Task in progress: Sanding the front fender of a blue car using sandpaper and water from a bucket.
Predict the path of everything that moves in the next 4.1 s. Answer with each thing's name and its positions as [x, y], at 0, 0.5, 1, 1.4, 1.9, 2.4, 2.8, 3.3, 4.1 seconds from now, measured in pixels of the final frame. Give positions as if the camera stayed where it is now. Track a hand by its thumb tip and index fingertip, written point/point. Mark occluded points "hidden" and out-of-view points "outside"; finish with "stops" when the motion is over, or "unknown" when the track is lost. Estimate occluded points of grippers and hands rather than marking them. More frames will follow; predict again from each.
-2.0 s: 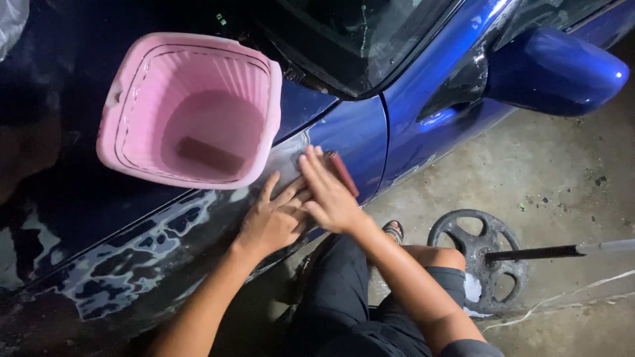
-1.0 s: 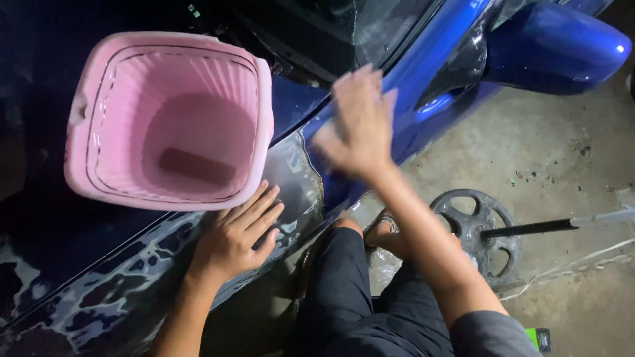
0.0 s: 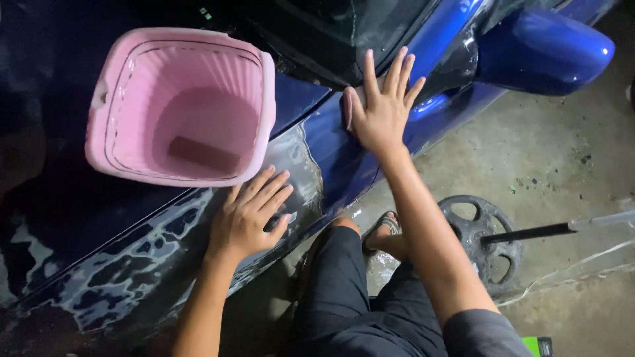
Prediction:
red sanding block with sandpaper: [359, 109] [329, 135] [323, 136] [315, 148] [346, 106] [305, 162] [323, 140] [338, 120] [313, 152]
right hand: [347, 88]/[370, 52] [308, 120]/[312, 81] [302, 118]/[304, 82] [299, 132]/[298, 98] [333, 88]/[354, 51] [288, 148]/[284, 113] [308, 131]/[309, 90] [324, 105]/[336, 67] [298, 140]/[294, 101]

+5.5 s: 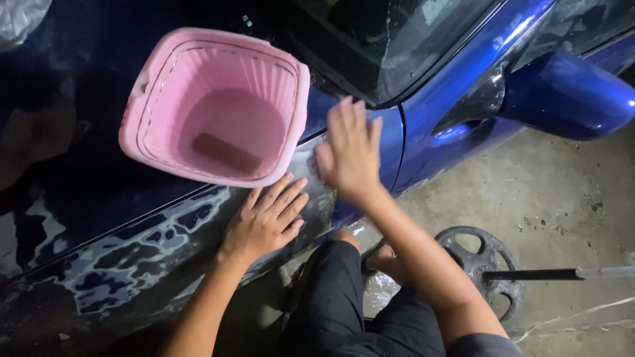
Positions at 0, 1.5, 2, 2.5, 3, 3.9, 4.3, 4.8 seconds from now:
red sanding block with sandpaper: [337, 159] [373, 130] [349, 153] [367, 159] [350, 173] [345, 177] [340, 185] [381, 162]
right hand: [320, 146]/[333, 107] [366, 105]/[389, 82] [339, 139]/[346, 103] [363, 138]/[381, 108] [333, 163]/[343, 130] [333, 161]/[346, 128] [321, 186]/[322, 155] [377, 143]/[398, 116]

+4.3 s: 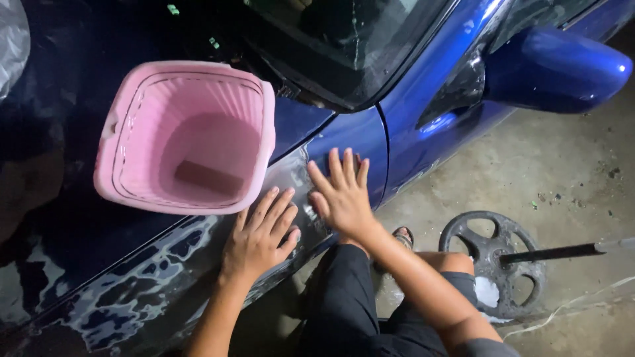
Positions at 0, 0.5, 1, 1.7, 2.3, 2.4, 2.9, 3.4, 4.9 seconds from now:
red sanding block with sandpaper: [332, 191] [371, 163] [347, 191] [348, 179] [332, 194] [368, 167] [338, 186] [362, 165] [342, 141]
left hand: [298, 225]/[296, 203] [297, 224]/[298, 202] [297, 225]/[297, 202] [299, 223]/[298, 199] [312, 220]/[307, 173] [313, 219]/[301, 170] stops
right hand: [313, 194]/[310, 163] [365, 145]/[383, 115] [333, 181]/[334, 152] [339, 164]/[343, 133] [315, 187]/[312, 159] [362, 146]/[366, 117] [322, 171]/[329, 139] [354, 145]/[362, 113] [323, 121]/[328, 89]

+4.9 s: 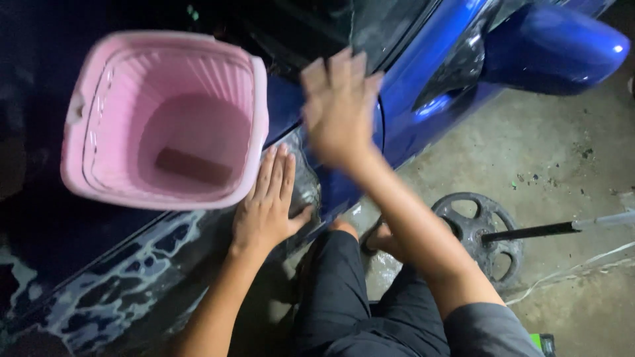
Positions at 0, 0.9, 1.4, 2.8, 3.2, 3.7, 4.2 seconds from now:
red sanding block with sandpaper: [332, 119] [345, 122] [360, 132] [351, 155] [355, 149] [353, 153] [354, 154]
left hand: [309, 205]/[289, 154] [311, 199]/[284, 153] [312, 195]/[286, 148] [226, 162]/[220, 149] [192, 116]/[176, 130] [277, 49]/[280, 84] [318, 76]/[304, 77]
right hand: [312, 97]/[316, 61] [319, 101]/[321, 61] [328, 123]/[343, 74] [307, 142]/[312, 130] [320, 131]/[331, 119] [321, 133]/[330, 112] [321, 136]/[331, 97]

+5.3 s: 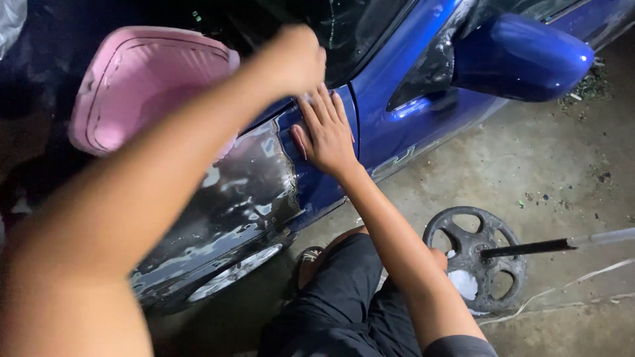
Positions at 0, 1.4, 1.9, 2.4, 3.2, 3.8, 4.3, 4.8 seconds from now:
red sanding block with sandpaper: [316, 140] [137, 101] [157, 123] stops
left hand: [316, 52]/[304, 62] [106, 80]/[110, 67] [127, 76]/[113, 50] [115, 64]/[110, 63] [257, 31]/[276, 39] [335, 138]/[332, 93] [335, 208]/[350, 193] [315, 198]/[324, 186]
right hand: [293, 126]/[301, 94] [290, 137]/[317, 100] [325, 200]/[348, 196] [298, 157]/[341, 136] [312, 137]/[351, 115] [331, 186]/[362, 174] [326, 213]/[317, 216] [315, 218]/[314, 219]

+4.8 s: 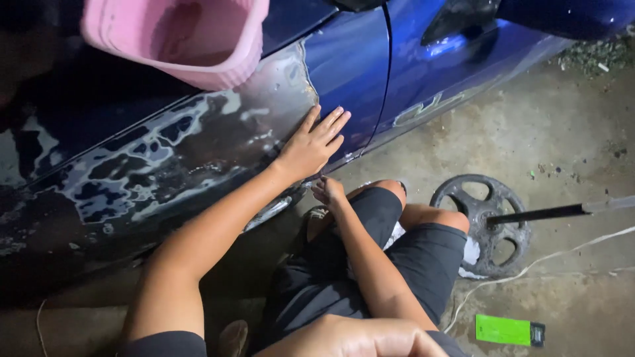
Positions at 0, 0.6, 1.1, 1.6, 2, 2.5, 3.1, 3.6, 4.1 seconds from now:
left hand: [332, 144]/[343, 131] [335, 143]/[347, 133] [336, 140]/[361, 112] [364, 101]/[357, 34] [318, 165]/[336, 119] [317, 120]/[322, 63] [319, 117]/[321, 60] [316, 118]/[312, 73] [315, 115]/[310, 58]
right hand: [323, 175]/[322, 177] [327, 174]/[325, 175] [327, 177]/[327, 179] [372, 126]/[378, 135] [338, 33]/[368, 1] [331, 87]/[343, 55] [325, 101]/[343, 66] [311, 42]/[343, 8] [341, 101]/[381, 79]

